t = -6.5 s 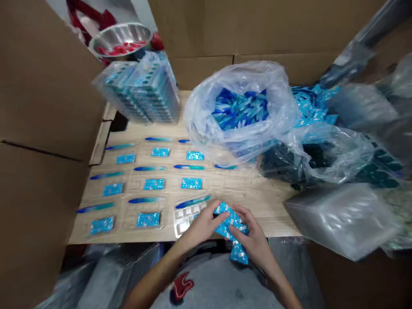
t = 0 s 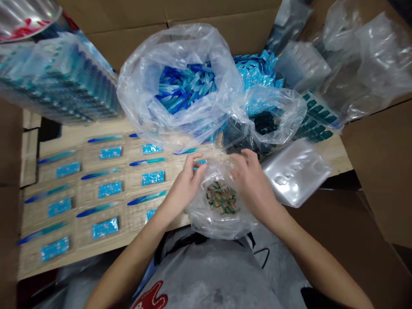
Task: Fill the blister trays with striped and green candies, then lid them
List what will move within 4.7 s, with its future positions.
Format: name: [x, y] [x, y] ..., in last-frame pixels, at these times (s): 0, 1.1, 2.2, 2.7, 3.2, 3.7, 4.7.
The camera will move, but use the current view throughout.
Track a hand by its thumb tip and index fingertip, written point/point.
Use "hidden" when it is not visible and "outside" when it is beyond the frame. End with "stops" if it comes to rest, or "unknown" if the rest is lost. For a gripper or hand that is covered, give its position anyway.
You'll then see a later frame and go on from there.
clear bag of striped candies: [222, 197] [223, 219] [227, 212] [226, 219] [227, 212] [223, 202] [223, 199]
left hand: [211, 167]/[207, 161] [198, 208]/[196, 205] [210, 215]/[201, 205] [211, 222]/[202, 228] [202, 232]/[205, 222] [201, 207]/[193, 193] [226, 180]/[227, 177]
right hand: [231, 170]/[229, 160] [264, 230]/[269, 225] [241, 226]/[246, 219] [244, 236]/[244, 238] [244, 229]/[247, 240] [255, 214]/[260, 204] [243, 200]/[244, 189]

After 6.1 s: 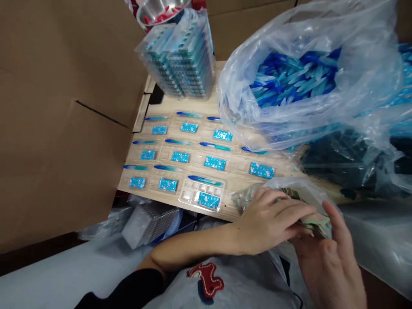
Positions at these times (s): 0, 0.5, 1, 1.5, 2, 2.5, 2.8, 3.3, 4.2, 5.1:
handful of striped candies: [313, 223] [315, 225] [319, 231] [334, 234] [326, 246] [326, 243] [321, 236] [323, 244] [331, 244] [326, 245]
left hand: [311, 232]/[314, 211] [211, 201]/[213, 190] [281, 224]/[298, 215] [308, 224]/[317, 226] [304, 231]/[320, 235] [301, 229]/[314, 231] [300, 222]/[310, 220] [302, 233]/[319, 231] [304, 241]/[315, 240] [304, 227]/[297, 222]
right hand: [317, 232]/[322, 205] [314, 222]/[316, 207] [317, 232]/[319, 223] [317, 231]/[331, 225] [306, 243]/[311, 224] [310, 238]/[316, 226] [308, 238]/[312, 217] [314, 249]/[323, 228] [326, 236]/[332, 230] [322, 243]/[325, 239]

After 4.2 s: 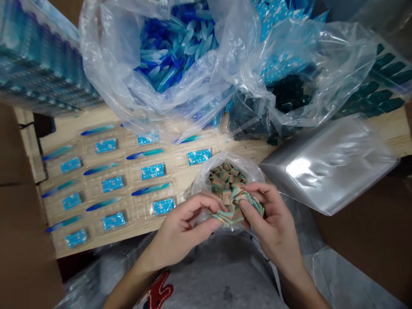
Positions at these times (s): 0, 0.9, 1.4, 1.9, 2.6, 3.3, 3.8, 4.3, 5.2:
handful of striped candies: [241, 207] [239, 209] [243, 213] [253, 215] [240, 225] [236, 224] [233, 225] [226, 245] [218, 222]
left hand: [222, 217]/[224, 214] [221, 202]/[215, 199] [227, 207]/[222, 204] [210, 193]/[210, 190] [213, 196]/[211, 193] [220, 226]/[223, 220] [227, 237]/[221, 228] [220, 257]/[223, 246] [200, 220]/[200, 210]
right hand: [240, 200]/[241, 192] [239, 207]/[235, 206] [240, 210]/[239, 211] [241, 209]/[236, 205] [226, 225]/[224, 229] [229, 221]/[219, 206] [223, 227]/[214, 210] [222, 244]/[210, 245] [207, 221]/[201, 209]

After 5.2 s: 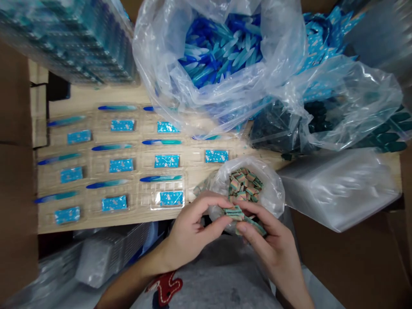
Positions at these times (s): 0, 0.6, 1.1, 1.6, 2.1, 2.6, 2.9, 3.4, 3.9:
handful of striped candies: [248, 221] [253, 215] [258, 205] [248, 203] [258, 207] [261, 213] [264, 214] [264, 210] [267, 210]
small stack of striped candies: [233, 213] [190, 168] [195, 156] stops
left hand: [228, 217]/[232, 207] [190, 169]/[191, 167] [191, 156]/[195, 155] [192, 156]/[196, 155] [243, 210]/[246, 201] [241, 206]/[245, 208] [238, 201]/[242, 197] [242, 201]/[248, 202] [252, 213]/[253, 202]
right hand: [234, 219]/[229, 207] [237, 209]/[233, 191] [244, 203]/[241, 186] [243, 201]/[237, 187] [253, 209]/[257, 199] [252, 213]/[251, 204] [254, 211]/[255, 205] [255, 209]/[256, 204] [255, 207]/[260, 199]

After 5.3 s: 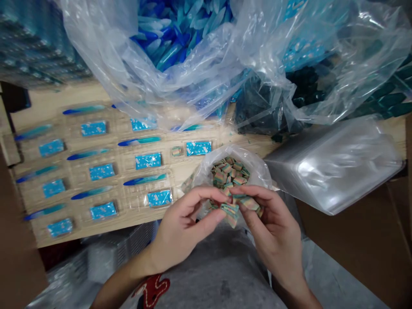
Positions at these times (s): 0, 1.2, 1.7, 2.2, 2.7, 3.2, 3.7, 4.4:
handful of striped candies: [247, 204] [233, 214] [237, 199] [240, 187] [252, 191] [262, 196] [239, 198] [237, 201]
small stack of striped candies: [230, 211] [220, 207] [118, 205] [135, 197] [131, 202] stops
left hand: [225, 207]/[226, 200] [211, 214]/[218, 197] [122, 208]/[125, 204] [125, 201]/[132, 201] [202, 194]/[211, 191] [229, 181]/[232, 181] [223, 193]/[228, 196] [223, 204]/[236, 196]
right hand: [242, 203]/[239, 191] [226, 213]/[220, 205] unknown

